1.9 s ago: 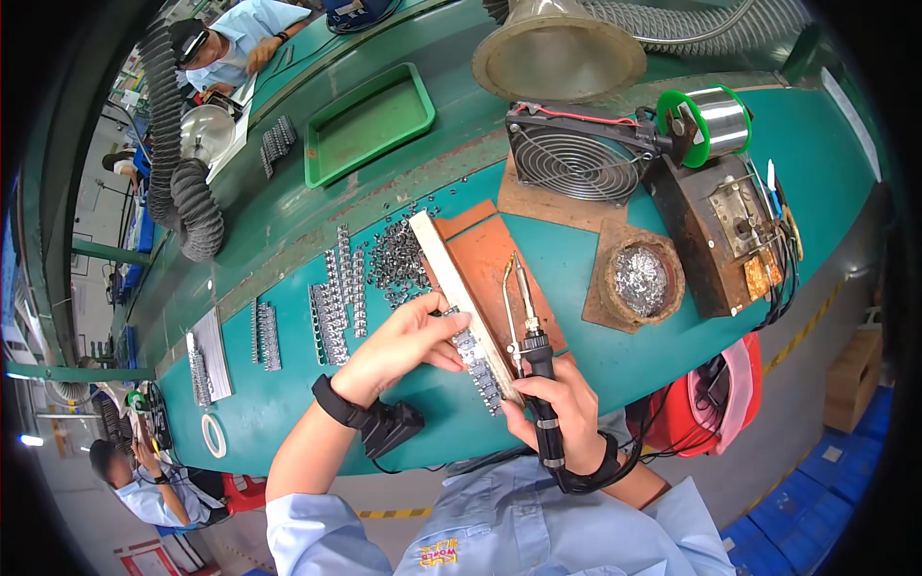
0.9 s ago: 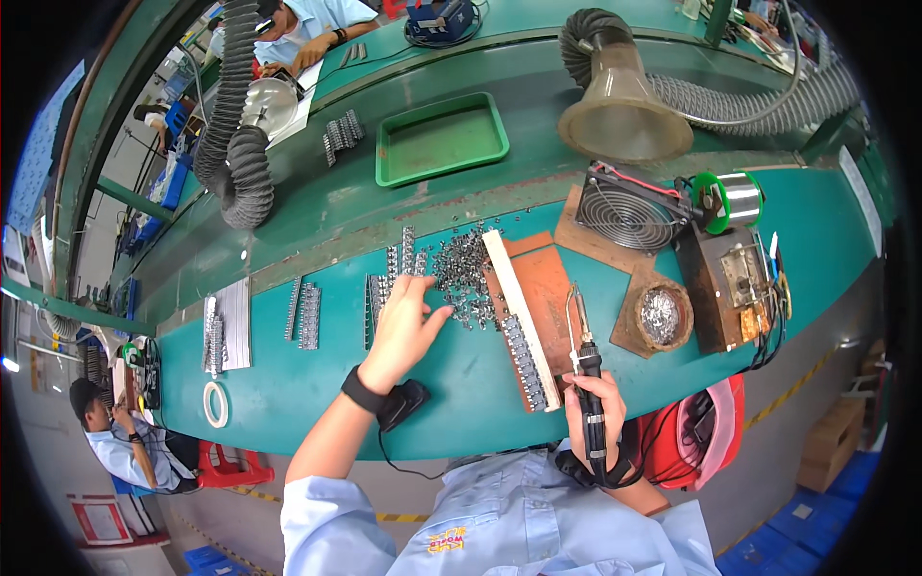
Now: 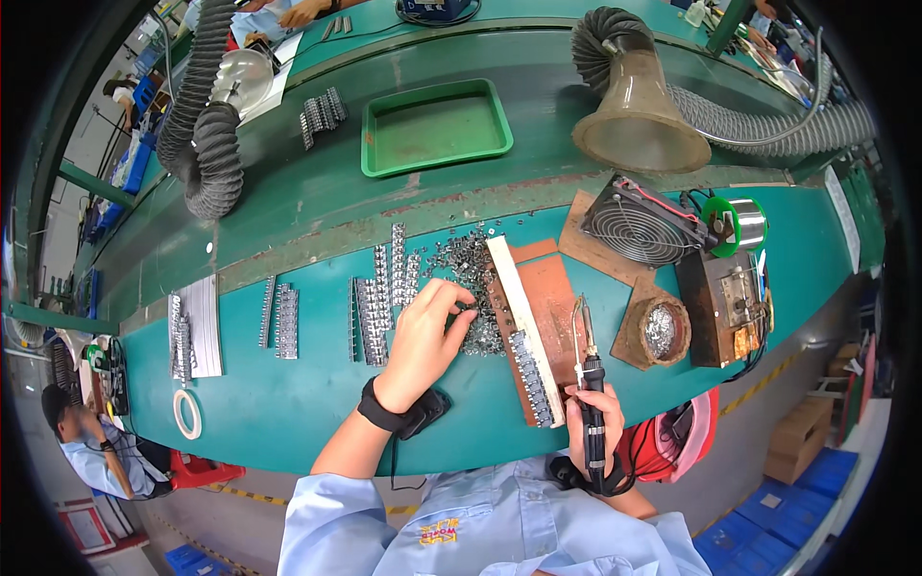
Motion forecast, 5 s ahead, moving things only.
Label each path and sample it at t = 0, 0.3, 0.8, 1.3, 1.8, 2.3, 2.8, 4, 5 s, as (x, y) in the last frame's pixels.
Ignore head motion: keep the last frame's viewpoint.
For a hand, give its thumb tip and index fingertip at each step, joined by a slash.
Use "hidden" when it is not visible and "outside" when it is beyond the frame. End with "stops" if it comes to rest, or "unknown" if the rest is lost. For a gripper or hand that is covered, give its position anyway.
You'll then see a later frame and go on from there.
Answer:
black soldering iron with solder feed tube: (592, 386) (591, 382) (582, 395) (597, 385) (596, 386) (596, 386) hidden (639, 383) (601, 408)
tiny metal part: (461, 307) (464, 300) (462, 298) (508, 363) (491, 324) (502, 338) (501, 338) (509, 339) (511, 343)
left hand: (467, 313)/(468, 299) (462, 308)/(461, 297) (465, 302)/(462, 297) (506, 371)/(505, 368) (482, 332)/(484, 326) (492, 340)/(497, 332) (494, 340)/(494, 336) (501, 339)/(505, 349) (503, 345)/(506, 353)

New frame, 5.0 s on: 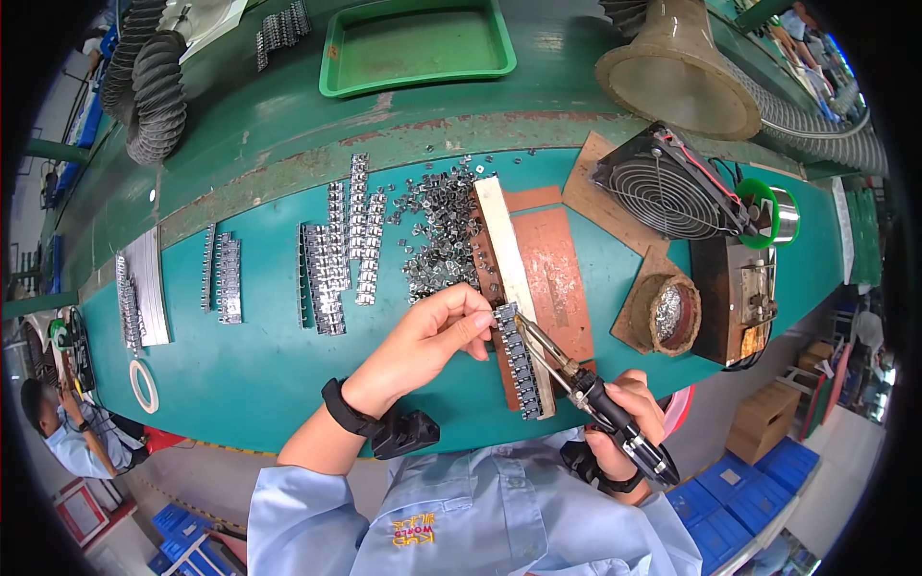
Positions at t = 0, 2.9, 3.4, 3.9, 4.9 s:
black soldering iron with solder feed tube: (598, 403) hidden (581, 400) (583, 402) (600, 384)

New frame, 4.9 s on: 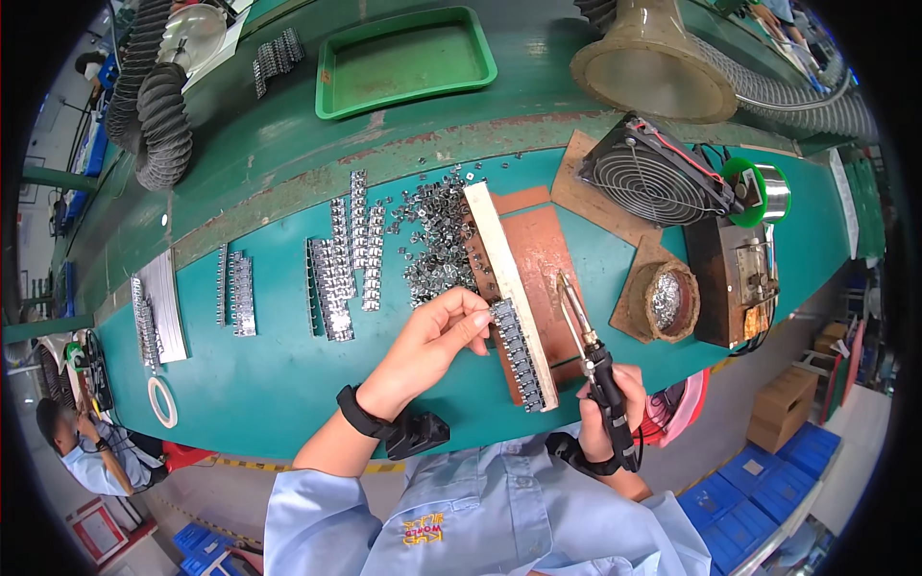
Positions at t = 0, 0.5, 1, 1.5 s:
left hand: (488, 316)/(489, 324) (368, 308)/(369, 257) unknown
right hand: (580, 409)/(616, 373) (570, 388)/(600, 366) (575, 385)/(603, 363) (575, 383)/(602, 360)

